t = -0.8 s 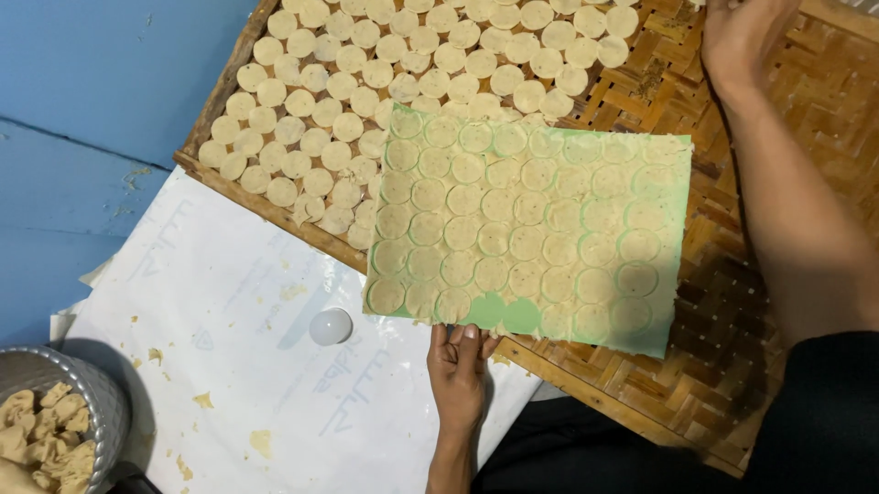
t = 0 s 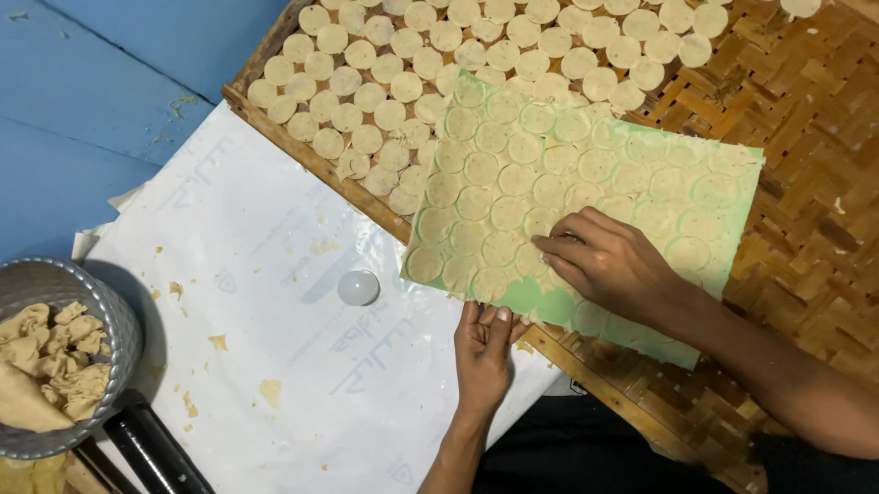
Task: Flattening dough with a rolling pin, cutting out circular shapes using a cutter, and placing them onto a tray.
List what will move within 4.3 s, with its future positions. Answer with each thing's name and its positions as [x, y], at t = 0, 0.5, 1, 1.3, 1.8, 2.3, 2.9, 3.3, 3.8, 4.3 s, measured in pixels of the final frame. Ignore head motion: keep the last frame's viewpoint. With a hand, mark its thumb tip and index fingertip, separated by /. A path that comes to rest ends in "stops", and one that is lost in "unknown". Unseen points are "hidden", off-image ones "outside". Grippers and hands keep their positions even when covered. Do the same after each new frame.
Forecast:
round dough disc: [532, 259] [533, 261] [535, 260] [539, 265] [593, 220] [844, 26] [848, 7] stops
round dough disc: [500, 250] [500, 250] [500, 250] [500, 250] [500, 250] [500, 250] [500, 250] [500, 250] [503, 248] [540, 224]
right hand: [553, 257]/[539, 242] [543, 263]/[543, 250] [546, 257]/[543, 246] [559, 262]/[533, 246] [612, 219]/[603, 210] [870, 31]/[867, 26] [617, 186]/[610, 172] [523, 244]/[519, 228] [518, 252]/[517, 242] [559, 218]/[557, 207]

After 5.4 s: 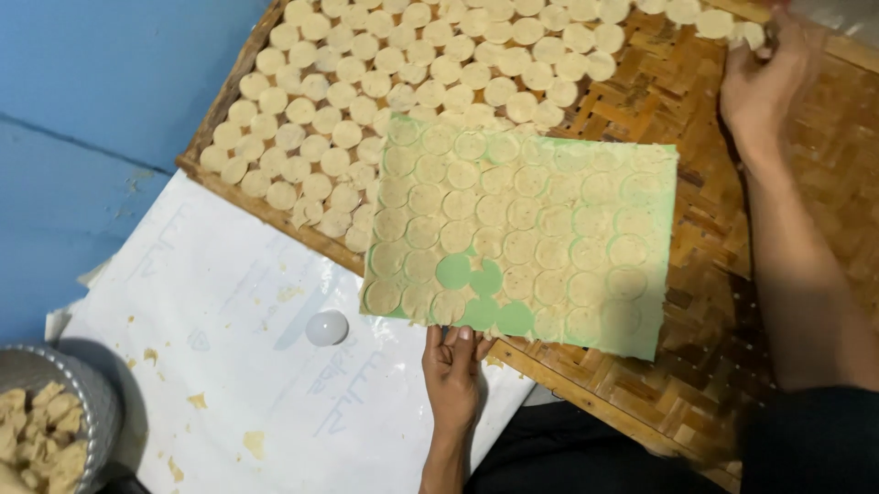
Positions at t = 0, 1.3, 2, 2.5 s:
round dough disc: [747, 34] [635, 64] stops
round dough disc: [448, 307] [448, 307] [442, 307] [537, 217]
right hand: [745, 43]/[764, 19] [485, 273]/[467, 267] [454, 303]/[451, 296] [547, 209]/[544, 198]

